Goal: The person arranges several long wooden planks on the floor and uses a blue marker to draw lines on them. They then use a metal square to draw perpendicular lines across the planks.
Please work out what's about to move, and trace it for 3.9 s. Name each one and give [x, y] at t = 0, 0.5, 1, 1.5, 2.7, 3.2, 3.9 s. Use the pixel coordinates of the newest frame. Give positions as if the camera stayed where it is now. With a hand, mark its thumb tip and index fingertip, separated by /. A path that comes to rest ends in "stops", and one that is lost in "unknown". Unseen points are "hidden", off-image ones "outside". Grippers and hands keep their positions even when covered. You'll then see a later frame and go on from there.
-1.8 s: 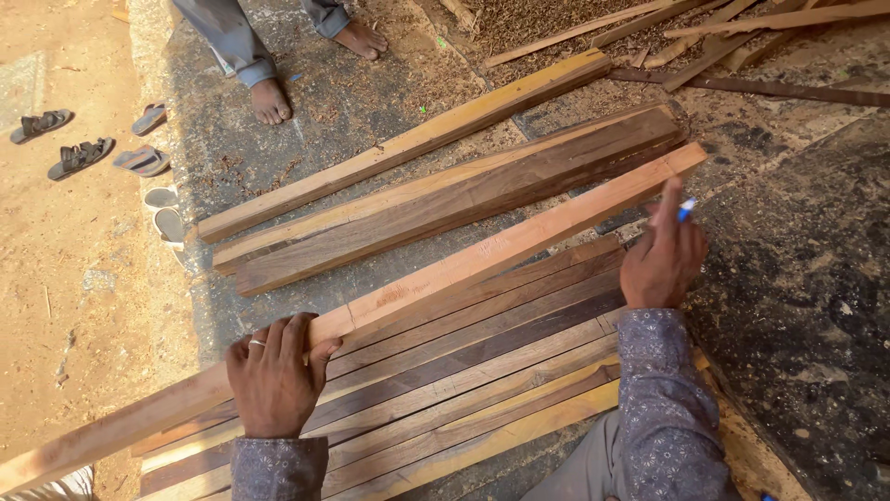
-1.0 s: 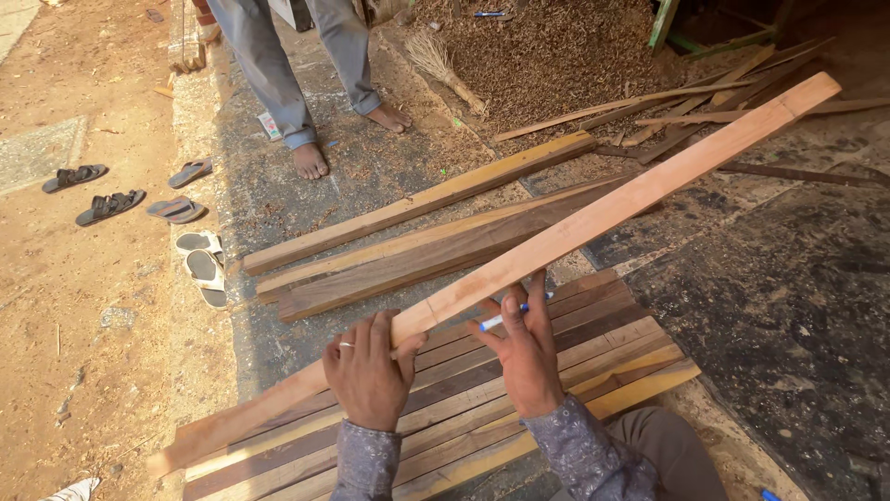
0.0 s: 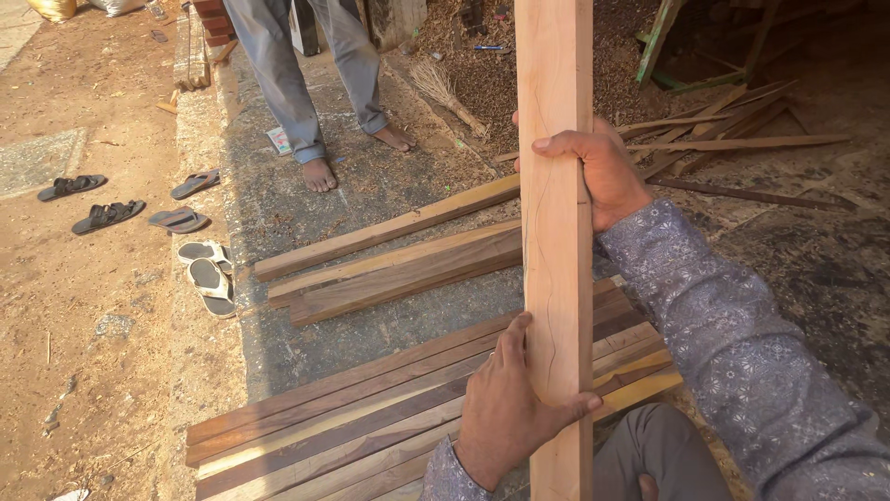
pinkish light wooden plank: [559, 250] [475, 272] [501, 414] [497, 424] [490, 457] [476, 458] [501, 461]
blue and white marker pen: hidden hidden [460, 379] [741, 365] [704, 395] [706, 391] [698, 426]
left hand: [595, 408]/[516, 316] [560, 398]/[544, 347] [440, 450]/[397, 423] [407, 475]/[364, 460] outside/[388, 477] [397, 487]/[393, 481] [414, 489]/[392, 490]
right hand: [539, 146]/[518, 125] [492, 313]/[474, 279] [486, 441]/[463, 391] [718, 357]/[715, 352] [675, 378]/[673, 379] [676, 379]/[675, 381] [682, 388]/[675, 386]

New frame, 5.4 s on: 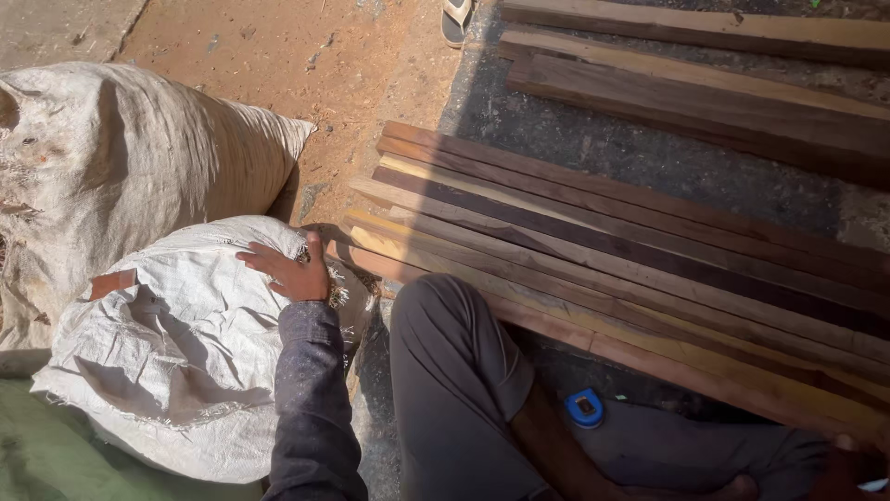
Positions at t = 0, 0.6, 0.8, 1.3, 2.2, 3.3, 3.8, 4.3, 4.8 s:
brown plank with yellow edge: [737, 114] [737, 114] [737, 114] [796, 127] [731, 160] [750, 157] [704, 157] [700, 155] [720, 159]
blue and white marker pen: hidden [869, 200] [816, 135] [781, 111] [714, 128] outside outside stops
white woven sack of wood shavings: [202, 348] [290, 222] [290, 222] [290, 222] hidden hidden hidden hidden hidden
left hand: [314, 232]/[249, 241] [602, 309]/[617, 217] [596, 314]/[613, 225] [613, 317]/[622, 230] [609, 306]/[621, 219] [556, 114]/[577, 103] [540, 128]/[544, 118] [537, 132]/[540, 118] [543, 127]/[548, 116]
right hand: [812, 421]/[851, 415] [794, 213]/[830, 188] [750, 169]/[798, 129] [758, 166]/[773, 115] [675, 171]/[692, 150] outside outside outside outside

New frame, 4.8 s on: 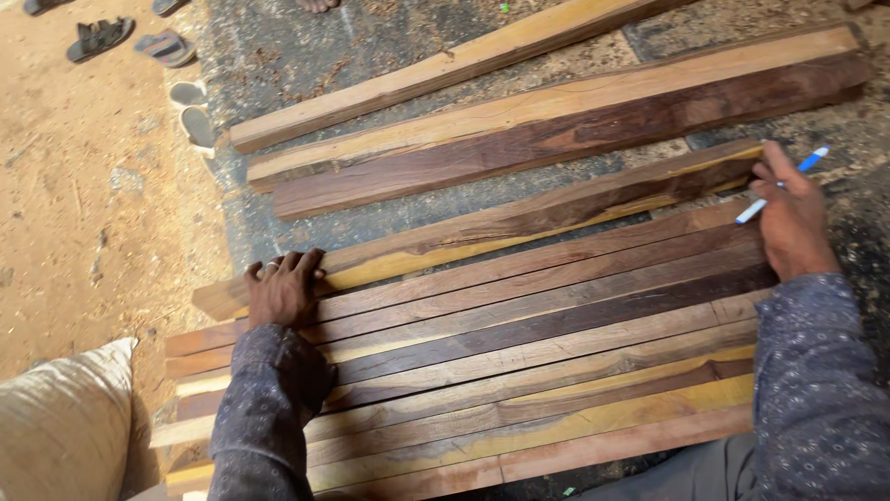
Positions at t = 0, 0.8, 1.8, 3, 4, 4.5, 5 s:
brown plank with yellow edge: [487, 230] [489, 223] [482, 227] [451, 245] [443, 244] [447, 245] [452, 261]
dark reddish-brown plank: [563, 139] [563, 139] [563, 139] [563, 139] [553, 129] [535, 138] [500, 149]
blue and white marker pen: [783, 184] [794, 198] [789, 213] [794, 180] [781, 181] [773, 181] [781, 181]
left hand: [317, 270]/[318, 252] [310, 273]/[316, 251] [315, 268]/[311, 261] [296, 284]/[307, 263] [408, 191]/[377, 136] [391, 174]/[381, 150] [354, 195]/[338, 193]
right hand: [760, 183]/[771, 146] [766, 199]/[776, 160] [772, 202]/[772, 179] [740, 182]/[743, 168] [717, 188]/[726, 175] stops

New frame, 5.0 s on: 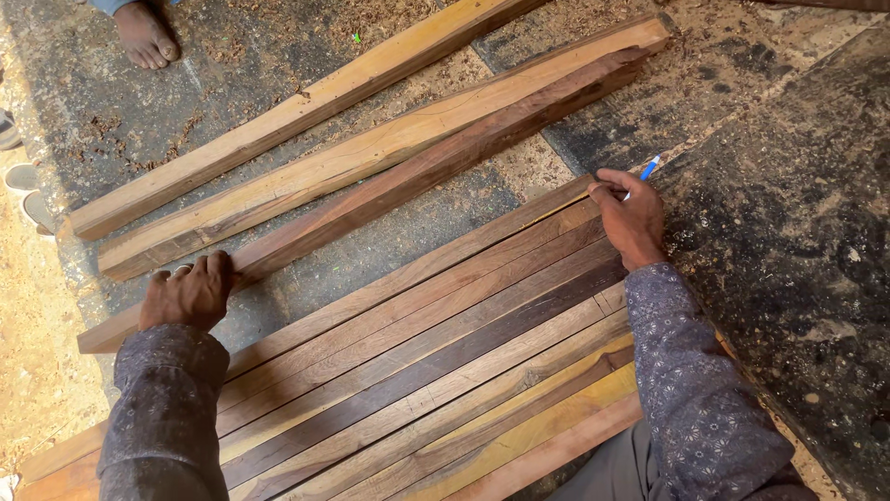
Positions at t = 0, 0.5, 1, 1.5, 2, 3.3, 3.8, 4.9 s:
dark reddish-brown plank: [375, 195] [353, 243] stops
blue and white marker pen: [642, 175] [654, 182] [588, 227] [584, 233] [583, 230] outside outside [547, 448]
left hand: [235, 271]/[220, 271] outside/[293, 453] outside/[469, 500] [305, 337]/[293, 347] [305, 335]/[298, 347] [324, 363]/[287, 328] [339, 408]/[295, 367] outside/[357, 455]
right hand: [592, 192]/[600, 178] [605, 201]/[611, 183] [569, 244]/[569, 227] [565, 248]/[565, 230] [565, 250]/[565, 237] outside outside [537, 481]/[519, 444]

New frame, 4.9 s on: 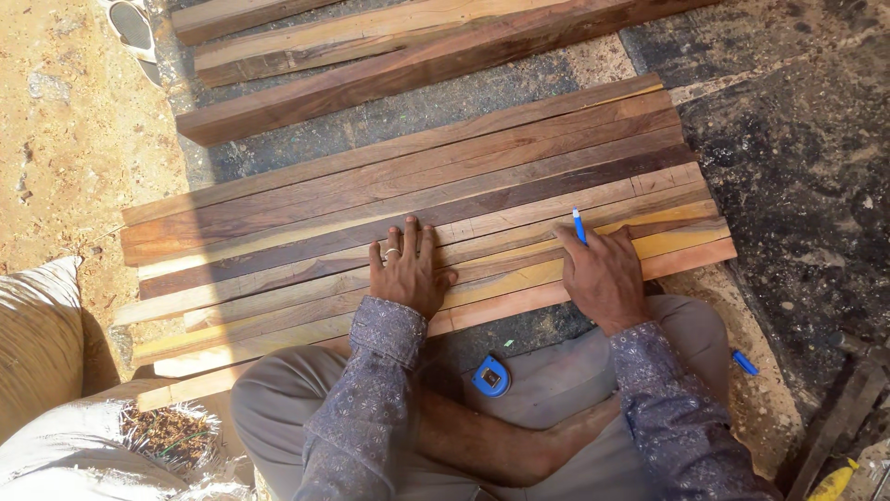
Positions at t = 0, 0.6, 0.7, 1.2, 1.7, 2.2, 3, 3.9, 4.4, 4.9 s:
blue and white marker pen: [580, 231] [570, 227] [571, 226] [572, 220] [546, 230] [546, 226] [552, 234] [544, 219] [723, 157] [733, 168]
left hand: [454, 275]/[422, 225] [452, 276]/[420, 226] [452, 276]/[420, 225] [460, 294]/[434, 235] [463, 297]/[436, 234] [462, 294]/[432, 230] [451, 286]/[429, 226] [459, 303]/[431, 235] [458, 307]/[430, 231] [465, 295]/[446, 225]
right hand: [567, 255]/[557, 229] [560, 249]/[550, 226] [560, 249]/[550, 226] [557, 241]/[551, 216] [535, 240]/[536, 210] [535, 236]/[534, 205] [534, 241]/[534, 213] [530, 234]/[527, 200] [680, 173]/[678, 158] [703, 149]/[704, 166]

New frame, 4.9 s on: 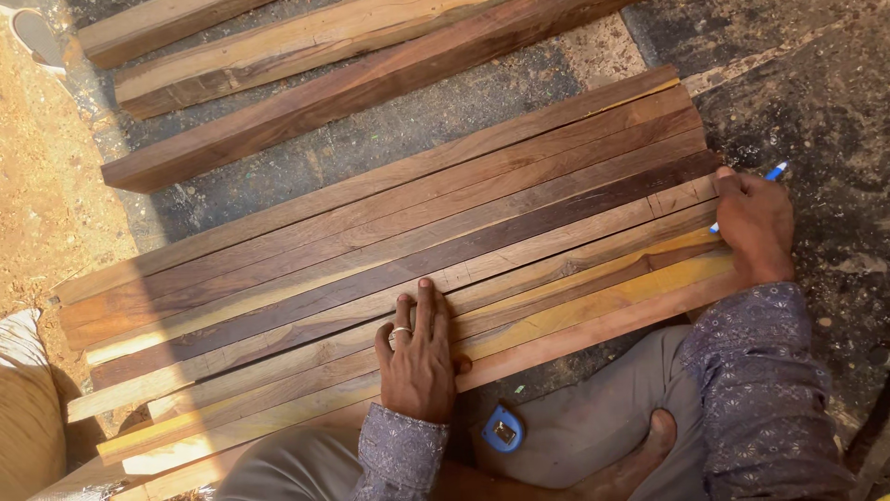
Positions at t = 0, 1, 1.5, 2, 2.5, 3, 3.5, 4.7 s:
blue and white marker pen: [754, 193] [773, 190] [773, 184] [758, 173] [638, 206] [587, 177] [554, 135] [396, 136]
left hand: [463, 364]/[435, 288] [457, 351]/[437, 286] [464, 352]/[439, 281] [466, 361]/[433, 277] [471, 360]/[433, 278] [470, 364]/[433, 278] [470, 361]/[432, 278] [312, 214]/[277, 195]
right hand: [721, 173]/[720, 187] [753, 172]/[736, 171] [735, 173]/[728, 175] [700, 191]/[703, 185] [617, 227]/[610, 205] [573, 202]/[567, 181] [541, 165]/[535, 144] [381, 162]/[401, 171]

